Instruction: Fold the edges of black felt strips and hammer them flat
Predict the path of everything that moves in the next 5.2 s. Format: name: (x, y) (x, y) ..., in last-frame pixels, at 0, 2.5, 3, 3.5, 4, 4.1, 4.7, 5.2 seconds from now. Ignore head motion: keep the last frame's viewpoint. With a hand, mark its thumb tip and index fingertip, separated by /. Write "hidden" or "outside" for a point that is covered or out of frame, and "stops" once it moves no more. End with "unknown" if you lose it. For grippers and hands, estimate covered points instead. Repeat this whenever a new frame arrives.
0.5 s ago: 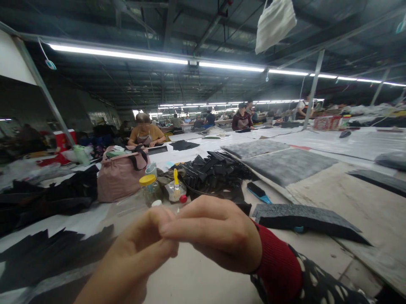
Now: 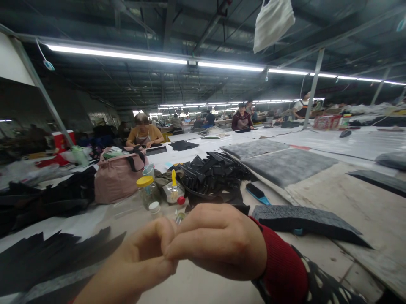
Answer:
black felt strip: (240, 208) (228, 209) (210, 180) (187, 225) (205, 282) (212, 277) (202, 283) (205, 285)
left hand: (177, 259)/(165, 261) (137, 222)/(138, 223) (148, 214)/(152, 210) (181, 224)/(187, 204) (179, 285)/(194, 264) (184, 280)/(195, 268) (182, 274)/(194, 268) (187, 279)/(194, 275)
right hand: (182, 256)/(173, 262) (192, 213)/(194, 206) (211, 171)/(209, 172) (213, 177)/(208, 176) (236, 203)/(227, 220) (223, 234)/(218, 234) (217, 264)/(208, 265) (217, 267)/(207, 269)

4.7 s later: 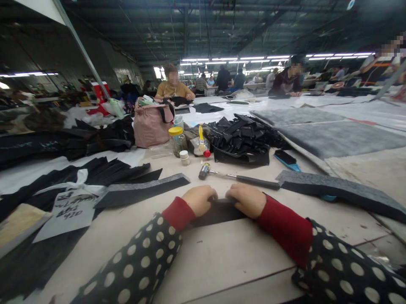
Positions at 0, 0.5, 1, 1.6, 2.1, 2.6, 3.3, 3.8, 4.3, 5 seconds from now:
small mallet with black grip: (235, 177) (235, 177) (235, 177) (235, 177) (235, 177) (235, 177) (235, 177) (239, 175) (294, 201) (273, 206)
black felt strip: (223, 210) (226, 212) (229, 213) (232, 212) (230, 214) (230, 214) (229, 214) (238, 212) stops
left hand: (208, 202)/(217, 201) (211, 205)/(217, 205) (215, 219)/(219, 217) (214, 219)/(221, 210) (195, 226)/(204, 216) (196, 236)/(206, 223) (220, 219)/(224, 213) (220, 218)/(230, 208) (220, 218)/(230, 208) (221, 224)/(227, 213)
right hand: (237, 202)/(228, 201) (237, 204)/(228, 203) (234, 218)/(232, 214) (232, 225)/(228, 208) (258, 218)/(252, 203) (254, 223)/(250, 206) (235, 215)/(230, 214) (249, 181)/(243, 176) (330, 241)/(308, 214) (305, 240)/(286, 213)

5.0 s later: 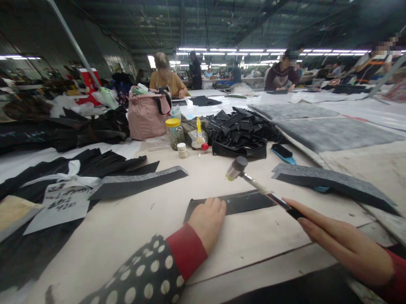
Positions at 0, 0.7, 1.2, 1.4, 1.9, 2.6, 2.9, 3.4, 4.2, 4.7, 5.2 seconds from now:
small mallet with black grip: (271, 196) (252, 195) (236, 211) (259, 198) (292, 207) (261, 184) stops
black felt strip: (233, 203) (230, 204) (234, 204) (231, 204) (234, 204) (234, 211) (231, 178) (230, 134) stops
black felt strip: (239, 150) (239, 150) (239, 150) (239, 150) (239, 150) (239, 150) (239, 150) (235, 151) (208, 175) (209, 215) (203, 219)
left hand: (220, 214)/(225, 204) (225, 225)/(226, 219) (226, 227)/(227, 220) (226, 226)/(227, 220) (222, 217)/(225, 220) (220, 205)/(222, 203) (216, 196)/(229, 186) (224, 215)/(236, 210) (204, 176)/(220, 176) unknown
right hand: (300, 227)/(282, 203) (278, 222)/(262, 202) (262, 221)/(247, 206) (279, 222)/(263, 204) (319, 228)/(302, 210) (249, 200)/(239, 195) (247, 172)/(237, 172) (245, 148)/(246, 144) (234, 191)/(221, 189) (242, 185)/(224, 176) (234, 212)/(225, 212)

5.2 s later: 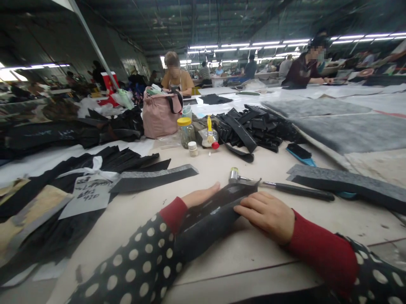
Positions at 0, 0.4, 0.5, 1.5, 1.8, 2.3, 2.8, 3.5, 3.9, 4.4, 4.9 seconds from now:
black felt strip: (213, 218) (219, 216) (220, 216) (222, 213) (225, 214) (226, 215) (224, 213) (228, 214) stops
left hand: (219, 181)/(223, 186) (211, 207)/(216, 189) (211, 209)/(219, 193) (207, 204)/(214, 204) (213, 206)/(214, 210) (213, 227)/(219, 210) (220, 219)/(221, 208) (201, 216)/(208, 210) (212, 215)/(217, 208) (252, 239)/(250, 211) (213, 238)/(213, 212)
right hand: (245, 213)/(235, 212) (238, 204)/(230, 195) (236, 200)/(226, 190) (239, 203)/(230, 203) (235, 205)/(233, 208) (230, 226)/(229, 209) (225, 222)/(224, 208) (248, 214)/(248, 209) (251, 220)/(250, 208) (261, 239)/(255, 216) (264, 240)/(259, 216)

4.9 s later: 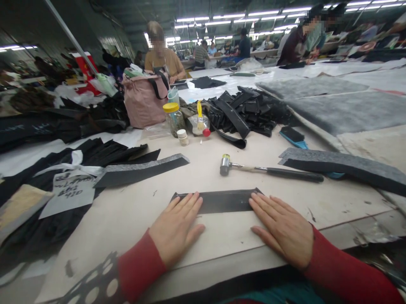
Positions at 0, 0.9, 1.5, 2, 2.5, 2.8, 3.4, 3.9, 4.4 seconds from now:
small mallet with black grip: (266, 171) (286, 186) (293, 193) (250, 200) (233, 200) (229, 179) (216, 187) (229, 167) (234, 168)
black felt strip: (222, 201) (225, 200) (221, 201) (216, 203) (215, 204) (219, 204) (213, 206) (219, 208) (217, 207)
left hand: (204, 226)/(203, 201) (227, 207)/(234, 196) (231, 214)/(233, 207) (235, 221)/(236, 209) (190, 212)/(190, 213) (185, 216)/(188, 214) (184, 217)/(185, 223) (181, 210)/(187, 200) (188, 213)/(192, 202)
right hand: (253, 223)/(249, 201) (298, 201)/(286, 185) (304, 224)/(288, 196) (274, 217)/(255, 199) (250, 212)/(235, 196) (244, 201)/(228, 181) (234, 199)/(218, 186) (239, 172)/(228, 162) (197, 210)/(195, 206)

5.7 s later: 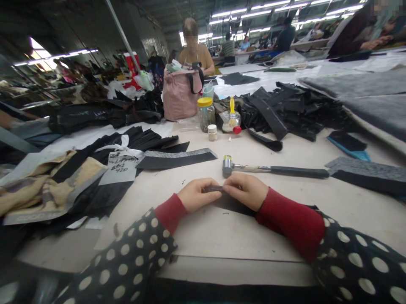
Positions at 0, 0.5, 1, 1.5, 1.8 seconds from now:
black felt strip: (244, 208) (242, 206) (239, 203) (259, 200) (259, 200)
left hand: (221, 194)/(220, 193) (222, 189)/(218, 193) (216, 193)/(221, 185) (209, 195)/(217, 194) (208, 208)/(218, 193)
right hand: (225, 187)/(225, 191) (225, 186)/(225, 190) (226, 189)/(223, 188) (214, 205)/(217, 198) (217, 202)/(219, 200)

